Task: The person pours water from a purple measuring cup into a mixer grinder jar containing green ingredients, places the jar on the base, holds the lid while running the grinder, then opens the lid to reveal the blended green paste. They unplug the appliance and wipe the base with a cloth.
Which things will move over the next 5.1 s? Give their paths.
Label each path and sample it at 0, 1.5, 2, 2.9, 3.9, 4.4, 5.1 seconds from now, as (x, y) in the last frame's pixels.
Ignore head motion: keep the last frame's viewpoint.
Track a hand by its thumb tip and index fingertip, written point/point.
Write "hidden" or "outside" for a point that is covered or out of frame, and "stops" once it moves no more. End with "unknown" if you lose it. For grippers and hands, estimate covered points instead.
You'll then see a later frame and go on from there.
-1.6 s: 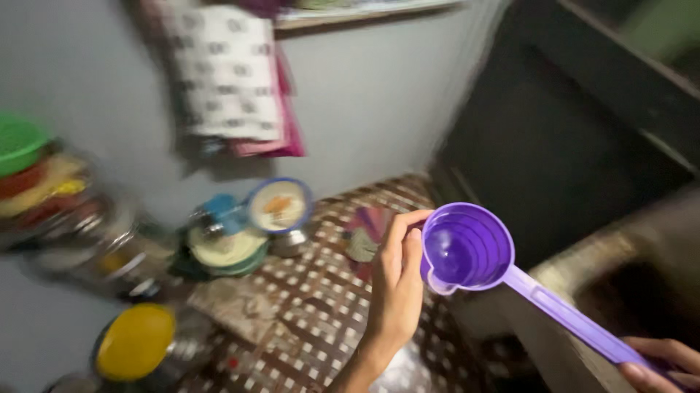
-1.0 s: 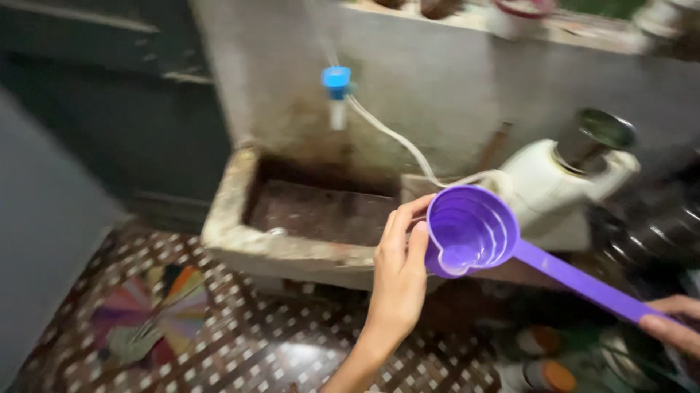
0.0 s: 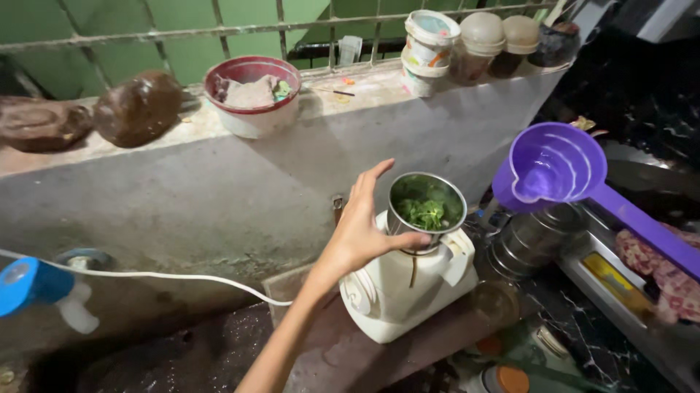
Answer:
purple long-handled measuring cup: (564, 172) (465, 185) (455, 182) (494, 197) (473, 219) (477, 211) (467, 217)
left hand: (422, 243)/(386, 163) (430, 236)/(416, 174) (431, 235)/(419, 171) (434, 231)/(413, 173) (433, 244)/(406, 190) (430, 247)/(400, 193) (440, 244)/(405, 186)
right hand: (662, 308)/(671, 316) (573, 236)/(581, 243) (570, 242)/(577, 249) (585, 256)/(593, 266) (517, 267)/(514, 271) (516, 261)/(523, 256) (499, 310)/(500, 302)

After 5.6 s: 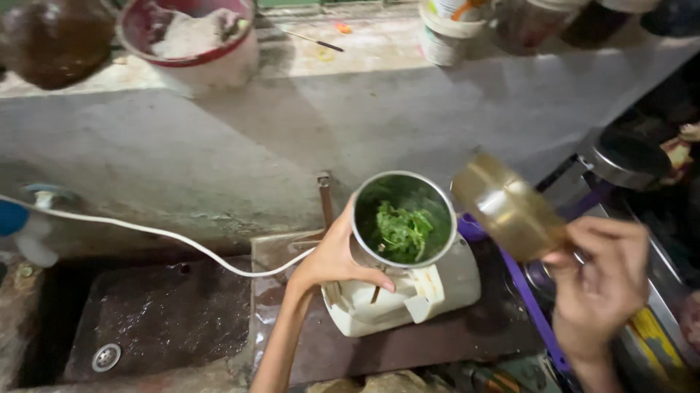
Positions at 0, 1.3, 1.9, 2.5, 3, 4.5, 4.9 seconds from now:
translucent domed jar lid: (507, 207) (402, 214) (402, 217) (404, 218) (401, 224) (415, 219) (410, 217)
left hand: (391, 291)/(382, 183) (401, 262)/(359, 178) (378, 245)/(365, 171) (421, 261)/(379, 177) (383, 168)/(383, 139) (448, 186)/(421, 174) (459, 208)/(428, 178)
right hand: (547, 248)/(559, 232) (454, 199)/(445, 184) (429, 184)/(403, 163) (435, 221)/(421, 181) (465, 234)/(453, 203) (453, 235)/(445, 226) (452, 234)/(448, 227)

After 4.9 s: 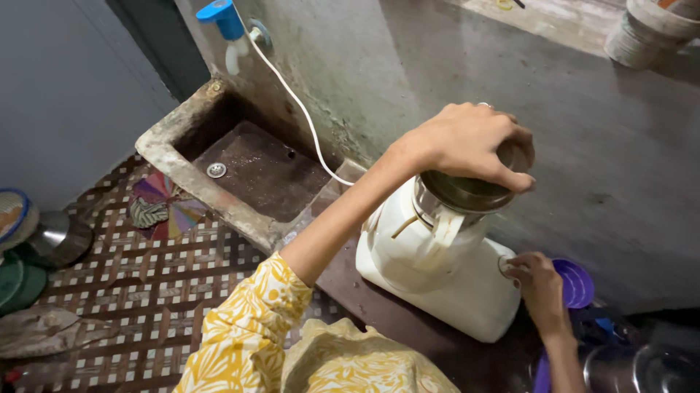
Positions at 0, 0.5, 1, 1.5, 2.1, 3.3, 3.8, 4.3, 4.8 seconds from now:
translucent domed jar lid: (472, 175) (475, 179) (483, 165) (482, 163) (479, 162) (477, 158) (463, 159) stops
left hand: (524, 188)/(517, 158) (519, 205)/(512, 154) (473, 217)/(522, 119) (473, 212)/(500, 109) (469, 211)/(493, 108) (468, 207)/(488, 108) (454, 202)/(474, 113) (452, 201)/(471, 120) (450, 200)/(469, 121)
right hand: (513, 270)/(514, 262) (516, 278)/(513, 265) (518, 276)/(516, 262) (524, 280)/(518, 262) (512, 266)/(518, 257) (519, 162)/(480, 148) (515, 164)/(479, 148) stops

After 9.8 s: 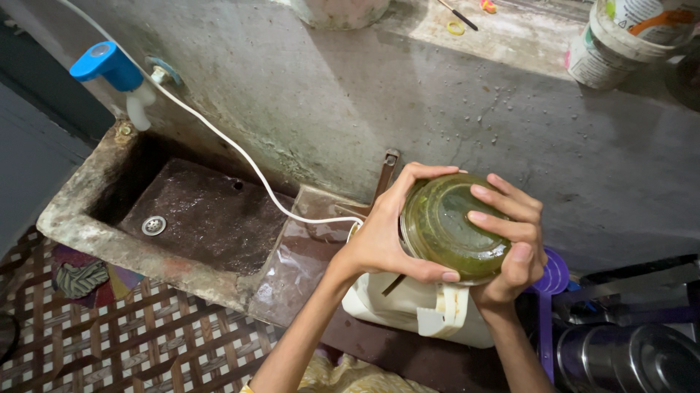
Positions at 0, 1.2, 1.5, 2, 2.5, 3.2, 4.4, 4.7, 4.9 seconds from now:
right hand: (522, 243)/(477, 213) (520, 247)/(475, 214) (520, 246)/(474, 215) (521, 246)/(475, 214) (522, 245)/(475, 216) (521, 244)/(475, 215) (504, 244)/(515, 239) (503, 266)/(511, 269) (498, 267)/(507, 272)

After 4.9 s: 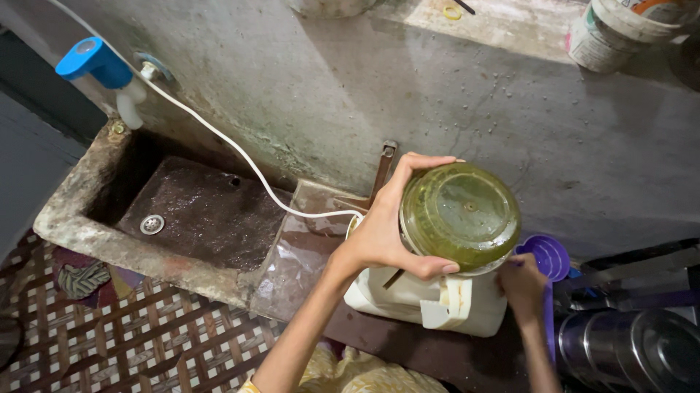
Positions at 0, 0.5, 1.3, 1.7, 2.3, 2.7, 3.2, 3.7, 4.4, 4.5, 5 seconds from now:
translucent domed jar lid: (460, 216) (461, 217) (461, 218) (460, 215) (460, 216) (459, 215) (457, 216) (444, 219) (453, 215) (455, 215) (505, 192)
left hand: (452, 266)/(446, 166) (453, 266)/(447, 167) (452, 265)/(448, 165) (451, 264)/(446, 165) (450, 266)/(448, 160) (449, 264)/(446, 160) (448, 267)/(443, 161) (435, 265)/(438, 163) (435, 274)/(428, 156) (435, 284)/(419, 151) (435, 290)/(430, 148)
right hand: (500, 258)/(508, 263) (494, 254)/(505, 252) (495, 254)/(486, 247) (492, 252)/(487, 251) (493, 256)/(493, 257) (493, 254)/(495, 255) (546, 209)/(551, 191) (406, 246)/(470, 169) (418, 235)/(487, 165) (418, 234)/(492, 161) (519, 203)/(540, 142)

